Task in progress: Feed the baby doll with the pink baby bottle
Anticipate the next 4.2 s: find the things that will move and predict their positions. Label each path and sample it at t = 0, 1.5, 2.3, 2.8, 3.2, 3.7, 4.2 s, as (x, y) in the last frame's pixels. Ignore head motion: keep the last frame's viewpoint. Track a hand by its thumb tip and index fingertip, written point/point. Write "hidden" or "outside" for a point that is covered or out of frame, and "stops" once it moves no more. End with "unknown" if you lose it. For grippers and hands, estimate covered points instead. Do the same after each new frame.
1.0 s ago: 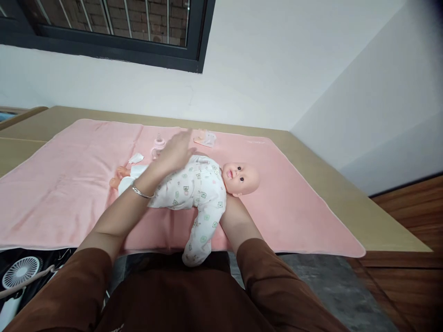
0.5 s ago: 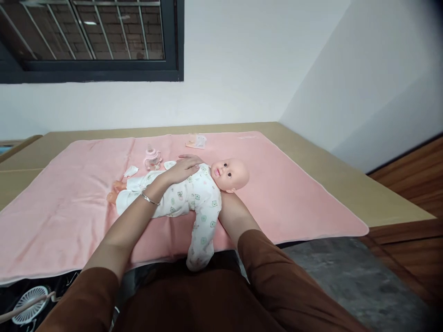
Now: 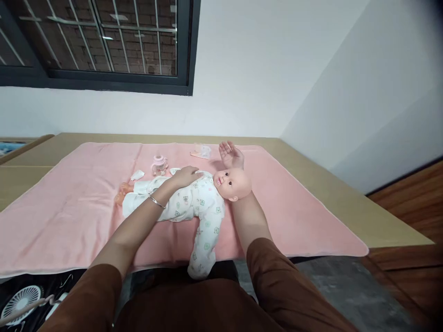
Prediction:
pink baby bottle: (159, 166) (159, 166) (196, 159) (222, 166) stops
left hand: (203, 174)/(200, 172) (103, 134)/(108, 124) (106, 135)/(107, 121) (126, 136)/(128, 126) (146, 141)/(147, 131) (169, 150)/(171, 142) (198, 172)/(197, 164)

